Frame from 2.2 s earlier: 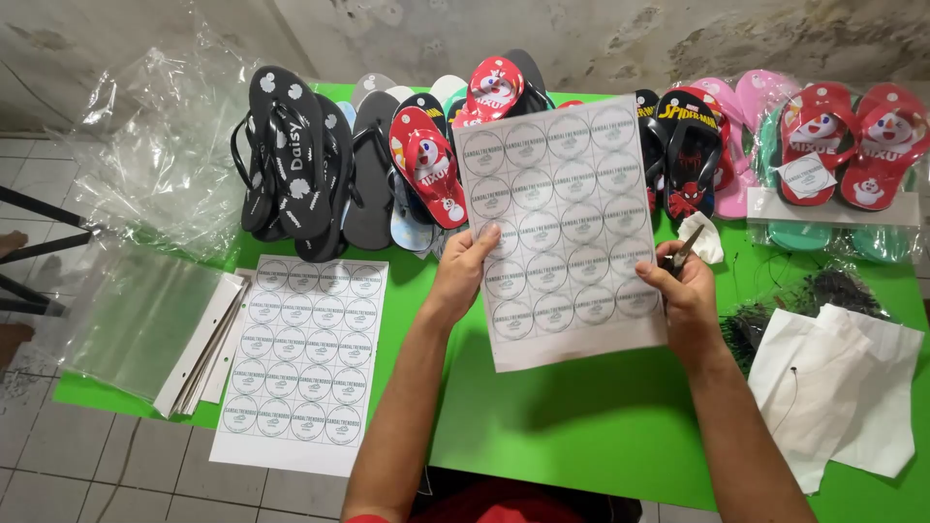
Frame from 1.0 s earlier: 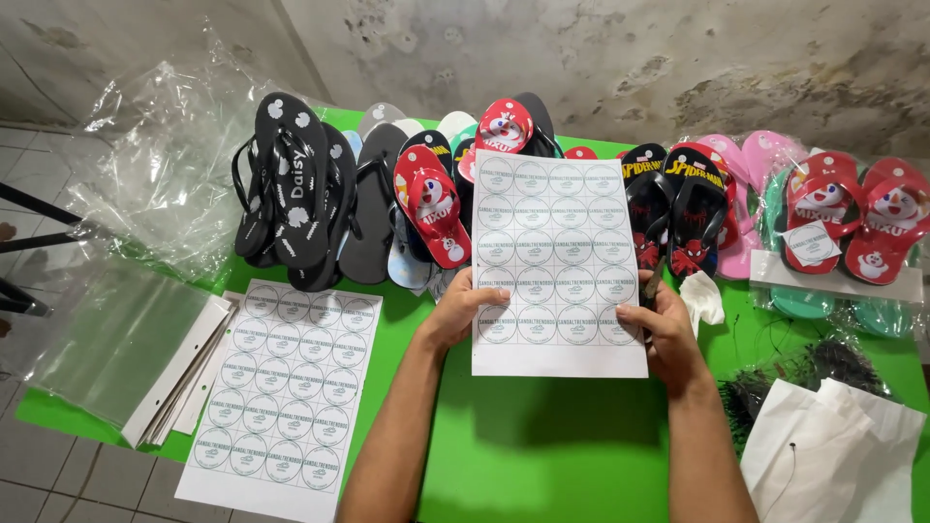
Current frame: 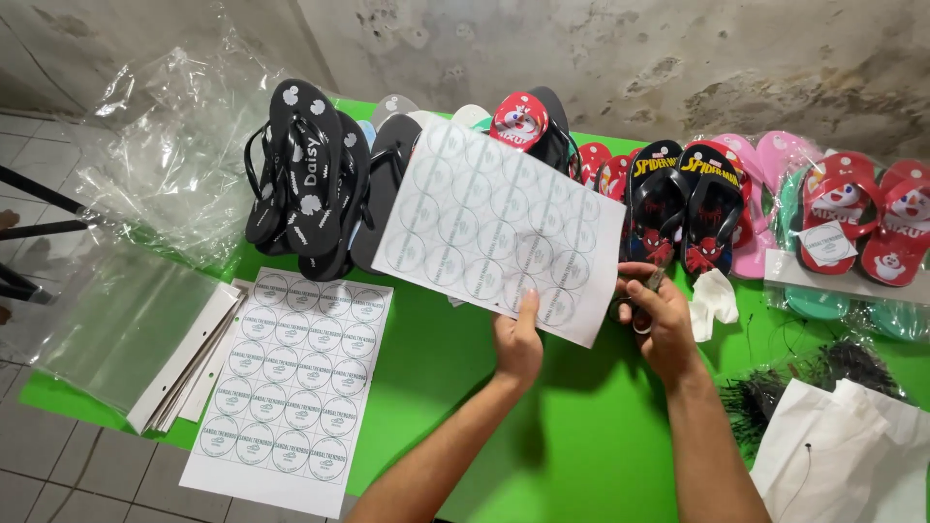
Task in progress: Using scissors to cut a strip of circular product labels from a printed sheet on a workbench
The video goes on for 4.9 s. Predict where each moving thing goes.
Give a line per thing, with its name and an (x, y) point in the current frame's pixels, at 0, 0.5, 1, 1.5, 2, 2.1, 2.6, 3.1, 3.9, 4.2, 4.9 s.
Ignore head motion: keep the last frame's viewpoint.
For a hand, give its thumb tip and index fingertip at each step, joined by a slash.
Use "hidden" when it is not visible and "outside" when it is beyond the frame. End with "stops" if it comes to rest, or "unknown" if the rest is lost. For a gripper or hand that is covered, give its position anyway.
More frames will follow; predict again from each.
white sheet of circular labels: (501, 230) (508, 243) (505, 274) (497, 227) (473, 199) (476, 195) (479, 197) (482, 195) (494, 195) stops
black-handled scissors: (645, 299) (645, 284) (648, 285) (651, 282) (635, 272) (634, 266) (635, 277) (611, 296) (598, 307) stops
left hand: (530, 291)/(523, 271) (575, 301)/(572, 324) (584, 332)/(586, 322) (586, 282)/(577, 268) (563, 253)/(555, 233) (565, 246)/(558, 227) (570, 250)/(563, 239) (592, 230)/(594, 242) (586, 241)/(571, 232) (592, 254)/(579, 235) (589, 254)/(580, 235)
right hand: (632, 285)/(624, 268) (606, 292)/(621, 269) (604, 288)/(624, 272) (657, 289)/(625, 248) (627, 292)/(622, 257) (625, 288)/(622, 254) (617, 294)/(618, 270) (582, 308)/(590, 290) (574, 321)/(581, 297) stops

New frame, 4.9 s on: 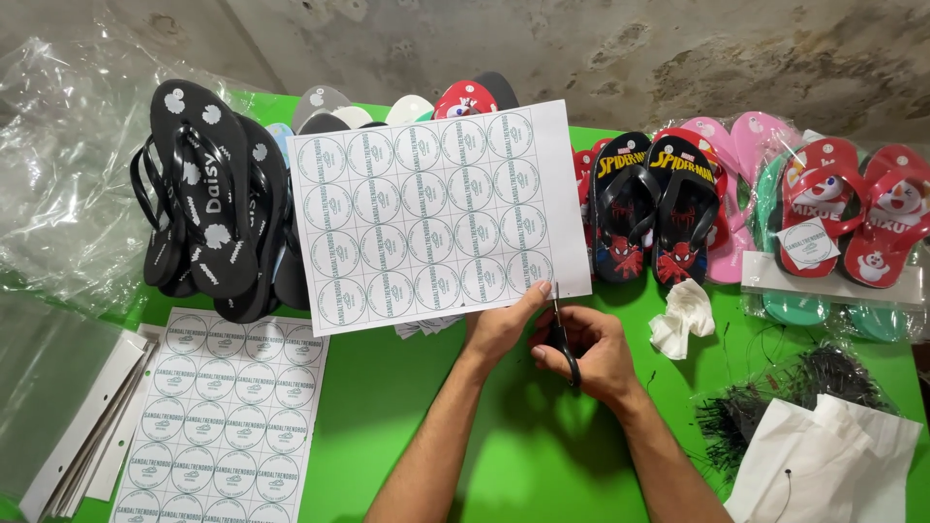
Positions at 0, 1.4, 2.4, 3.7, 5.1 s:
right hand: (533, 349)/(538, 325) (534, 346)/(541, 320) (534, 345)/(540, 319) (533, 345)/(541, 316) (536, 347)/(547, 300)

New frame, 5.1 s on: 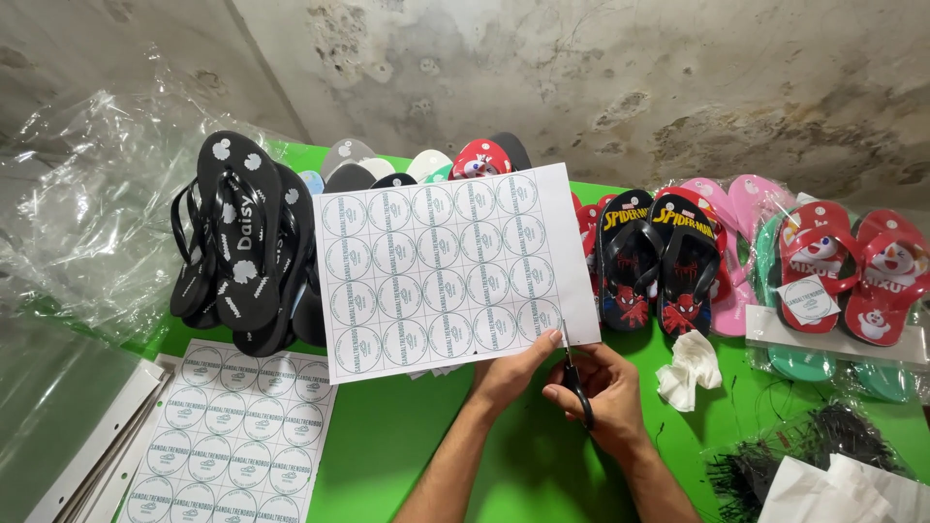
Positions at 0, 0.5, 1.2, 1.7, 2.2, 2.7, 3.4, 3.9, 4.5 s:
white sheet of circular labels: (453, 272) (459, 273) (458, 276) (458, 274) (465, 274) (464, 275) (474, 263) (472, 272) (471, 271)
left hand: (556, 331)/(554, 300) (560, 335)/(555, 307) (560, 334)/(557, 312) (558, 336)/(558, 315) (567, 340)/(554, 374) (566, 341)/(555, 373) (547, 327)/(543, 316) (551, 332)/(555, 319) (558, 339)/(545, 317)
right hand: (545, 390)/(556, 344) (548, 387)/(558, 351) (547, 387)/(557, 356) (545, 387)/(556, 361) (548, 386)/(561, 357) (548, 385)/(565, 370) (551, 377)/(560, 351) (557, 376)/(567, 350) (552, 374)/(574, 360)

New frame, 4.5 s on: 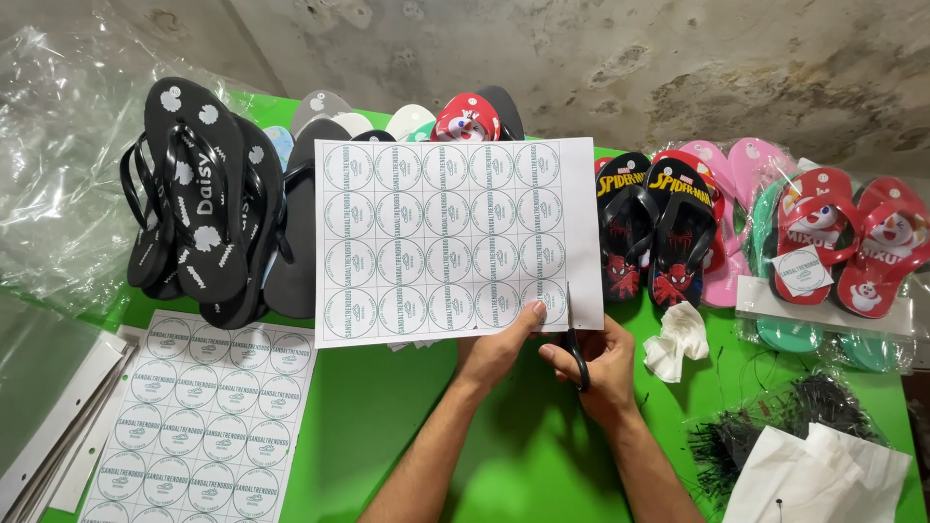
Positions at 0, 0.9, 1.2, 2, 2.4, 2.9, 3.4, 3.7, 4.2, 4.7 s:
left hand: (546, 312)/(534, 288) (557, 309)/(543, 296) (553, 309)/(545, 300) (551, 307)/(543, 291) (557, 315)/(549, 308) (561, 308)/(551, 305) (560, 311)/(550, 307) (562, 310)/(552, 304) (555, 304)/(542, 299) (523, 297)/(508, 282)

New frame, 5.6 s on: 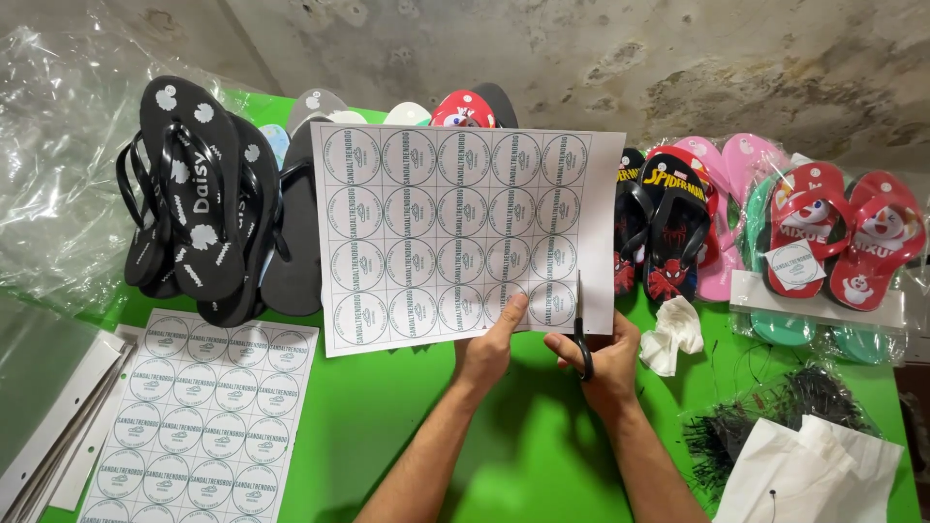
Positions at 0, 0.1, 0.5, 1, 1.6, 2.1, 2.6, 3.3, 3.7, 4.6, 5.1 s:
left hand: (521, 297)/(518, 276) (521, 310)/(524, 287) (534, 309)/(514, 274) (532, 304)/(519, 274) (526, 303)/(520, 278) (541, 304)/(523, 285) (533, 302)/(518, 289) (538, 310)/(522, 287) (538, 314)/(524, 292) (540, 306)/(523, 281) (548, 310)/(534, 286)

